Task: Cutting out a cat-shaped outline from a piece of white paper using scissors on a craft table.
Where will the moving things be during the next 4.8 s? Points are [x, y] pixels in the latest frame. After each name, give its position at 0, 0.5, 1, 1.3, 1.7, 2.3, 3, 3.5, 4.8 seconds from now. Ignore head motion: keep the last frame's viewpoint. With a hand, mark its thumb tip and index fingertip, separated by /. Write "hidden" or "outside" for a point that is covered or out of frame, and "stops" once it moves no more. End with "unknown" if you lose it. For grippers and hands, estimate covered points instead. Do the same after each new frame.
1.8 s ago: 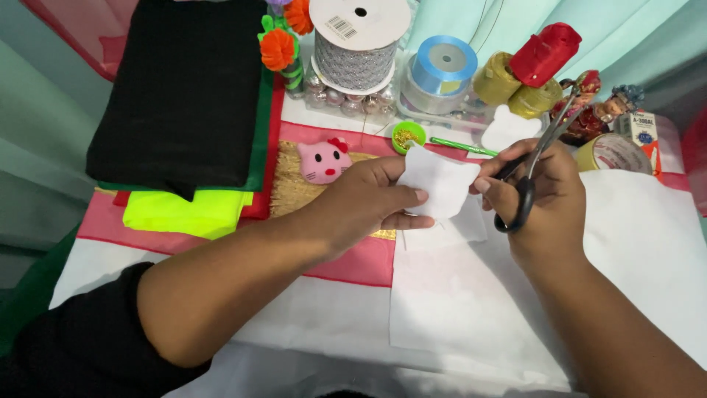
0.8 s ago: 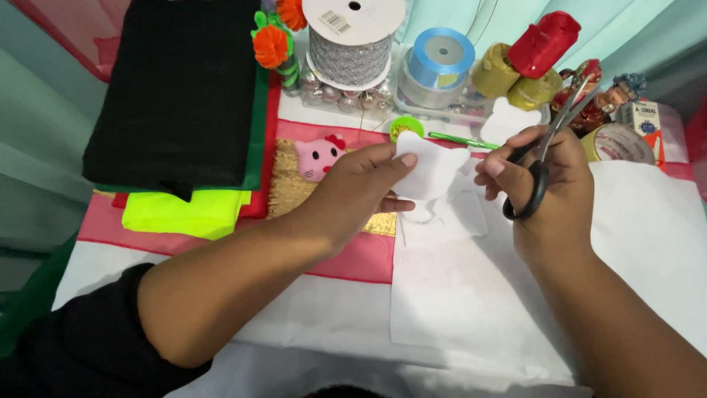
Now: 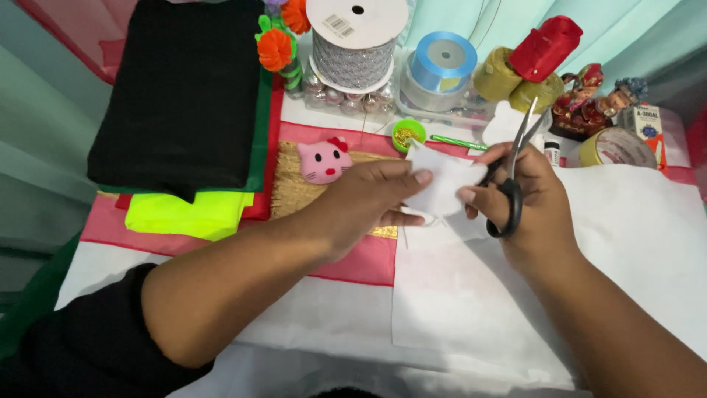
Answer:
white cat-shaped cutout: [445, 182] [455, 200] [449, 204] [446, 208] [443, 214] [436, 209] [443, 210] [442, 220] [434, 171]
black-handled scissors: [510, 177] [512, 195] [502, 199] [522, 192] [519, 190] [516, 194] [518, 195] [516, 182] [505, 185]
left hand: [429, 175]/[441, 182] [438, 194]/[432, 205] [449, 214]/[454, 221] [439, 206]/[453, 212] [444, 202]/[453, 205] [441, 191]/[435, 204] [446, 200]/[454, 211] [446, 213]/[462, 164] [432, 188]/[448, 161]
right hand: [461, 190]/[483, 162] [458, 211]/[481, 187] [452, 206]/[490, 170] [467, 205]/[504, 168] [467, 209]/[502, 180] [463, 215]/[495, 183] [465, 214]/[499, 187] [467, 203]/[495, 176] [457, 202]/[482, 175]

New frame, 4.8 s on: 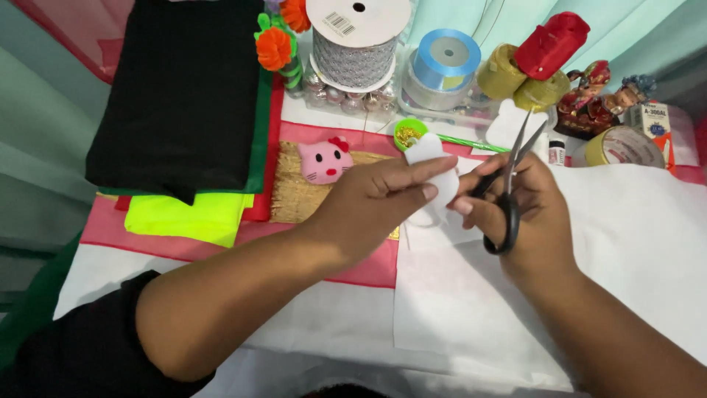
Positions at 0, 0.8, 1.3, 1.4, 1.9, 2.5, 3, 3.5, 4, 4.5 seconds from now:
white cat-shaped cutout: [434, 171] [411, 147] stops
black-handled scissors: [507, 186] [473, 212] [437, 225] [446, 220] [437, 218] [441, 216] stops
left hand: [432, 189]/[448, 161] [429, 174]/[433, 158] [429, 176]/[434, 153] [426, 181]/[432, 149] [432, 167]/[438, 153] [437, 171]/[442, 151] [435, 171]/[441, 147] [437, 171]/[439, 141] [432, 170]/[432, 131] [431, 169]/[432, 129]
right hand: [458, 203]/[484, 175] [433, 230]/[452, 202] [402, 246]/[418, 224] [413, 237]/[421, 218] [403, 234]/[415, 225] [413, 223]/[421, 220] [412, 227]/[413, 216] [408, 223]/[417, 225] [409, 223]/[422, 226] [409, 224]/[423, 228]

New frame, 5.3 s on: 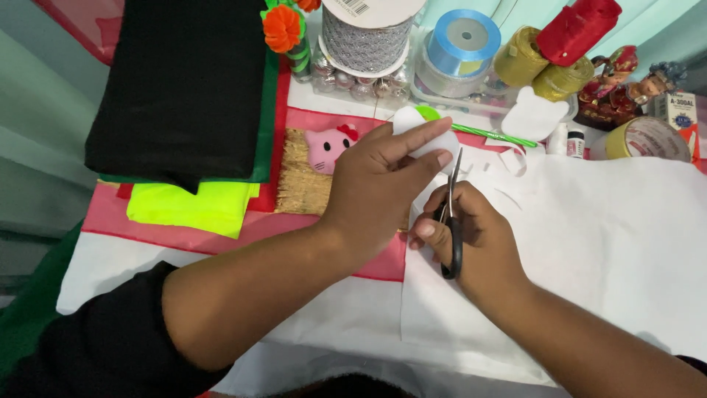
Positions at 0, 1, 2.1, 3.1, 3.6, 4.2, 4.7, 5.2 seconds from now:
white cat-shaped cutout: [425, 133] [428, 138] [439, 162] [454, 189] [438, 197] [454, 180] [461, 186] [469, 184]
black-handled scissors: [451, 209] [454, 205] [518, 184] [504, 164] [504, 172] [503, 174] [538, 158] [553, 160]
left hand: [443, 153]/[446, 122] [450, 161]/[454, 128] [450, 167]/[441, 92] [440, 195]/[471, 143] [448, 191]/[455, 132] [448, 200]/[467, 158] [429, 173]/[425, 172] [431, 189]/[457, 156]
right hand: [419, 219]/[433, 217] [423, 214]/[436, 219] [461, 191]/[492, 174] [466, 187]/[477, 164] [458, 194]/[478, 170] [461, 190]/[477, 169] [486, 176]/[514, 156] [495, 177]/[526, 153]

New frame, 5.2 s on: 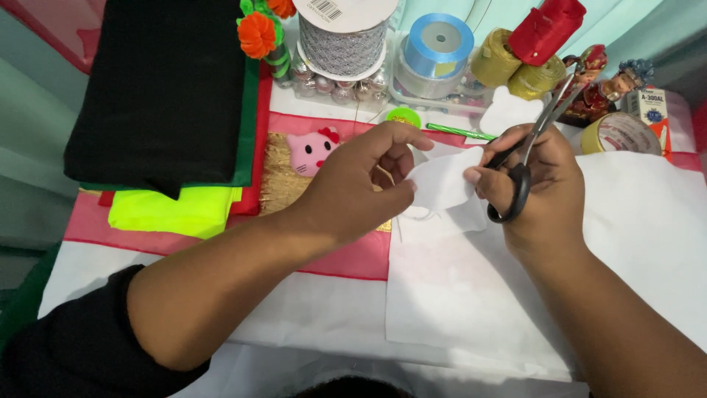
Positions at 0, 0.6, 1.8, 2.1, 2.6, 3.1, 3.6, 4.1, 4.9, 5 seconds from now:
white cat-shaped cutout: [444, 180] [428, 168] [428, 170] [413, 145] [420, 144] stops
black-handled scissors: [524, 155] [512, 160] [499, 170] [479, 176] [458, 195] [462, 190] stops
left hand: [407, 187]/[430, 153] [416, 185]/[444, 180] [416, 193]/[447, 164] [414, 167]/[424, 123] [419, 177]/[434, 127] [418, 176]/[433, 128] [416, 177]/[434, 129] [414, 176]/[433, 128] stops
right hand: [470, 173]/[498, 149] [463, 171]/[485, 154] [459, 186]/[474, 169] [460, 191]/[454, 173] [433, 208]/[437, 199] [435, 203]/[441, 196] [434, 205]/[441, 199] [428, 208]/[440, 202] stops

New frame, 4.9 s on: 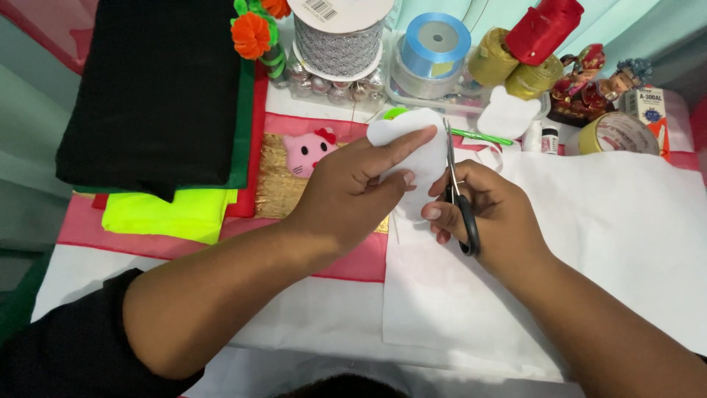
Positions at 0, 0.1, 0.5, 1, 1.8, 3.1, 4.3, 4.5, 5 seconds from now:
right hand: [422, 210]/[438, 203] [424, 209]/[439, 203] [422, 209]/[437, 203] [420, 209]/[435, 202] [423, 210]/[436, 200] [422, 209]/[436, 201] [423, 208]/[436, 199] [421, 207]/[435, 197] [431, 200]/[442, 186]

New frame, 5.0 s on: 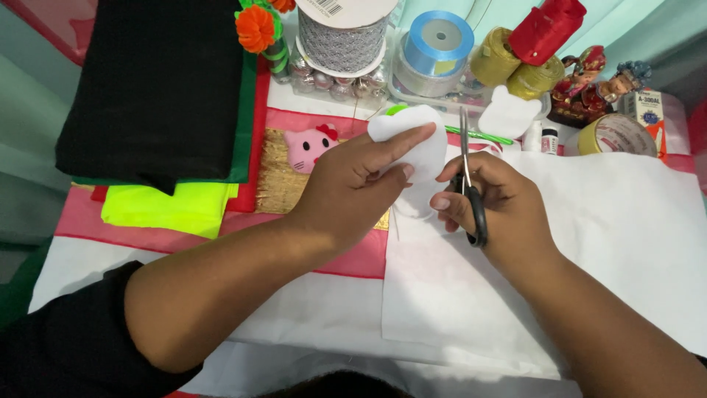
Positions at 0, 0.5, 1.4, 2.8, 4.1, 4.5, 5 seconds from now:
white cat-shaped cutout: [414, 142] [407, 138] [427, 169] [427, 141] [429, 147] [429, 151] [422, 163]
black-handled scissors: [467, 180] [476, 162] [494, 166] [497, 153] [496, 160] [499, 152] [495, 159]
left hand: [404, 170]/[426, 127] [399, 153]/[420, 122] [411, 161]/[399, 86] [397, 143]/[390, 88] [394, 161]/[420, 137] [388, 165]/[403, 107] [410, 173]/[415, 89]
right hand: [433, 197]/[444, 183] [439, 174]/[452, 162] [448, 180]/[471, 159] [451, 170]/[474, 149] [449, 172]/[472, 154] [454, 164]/[476, 145] [450, 172]/[471, 155]

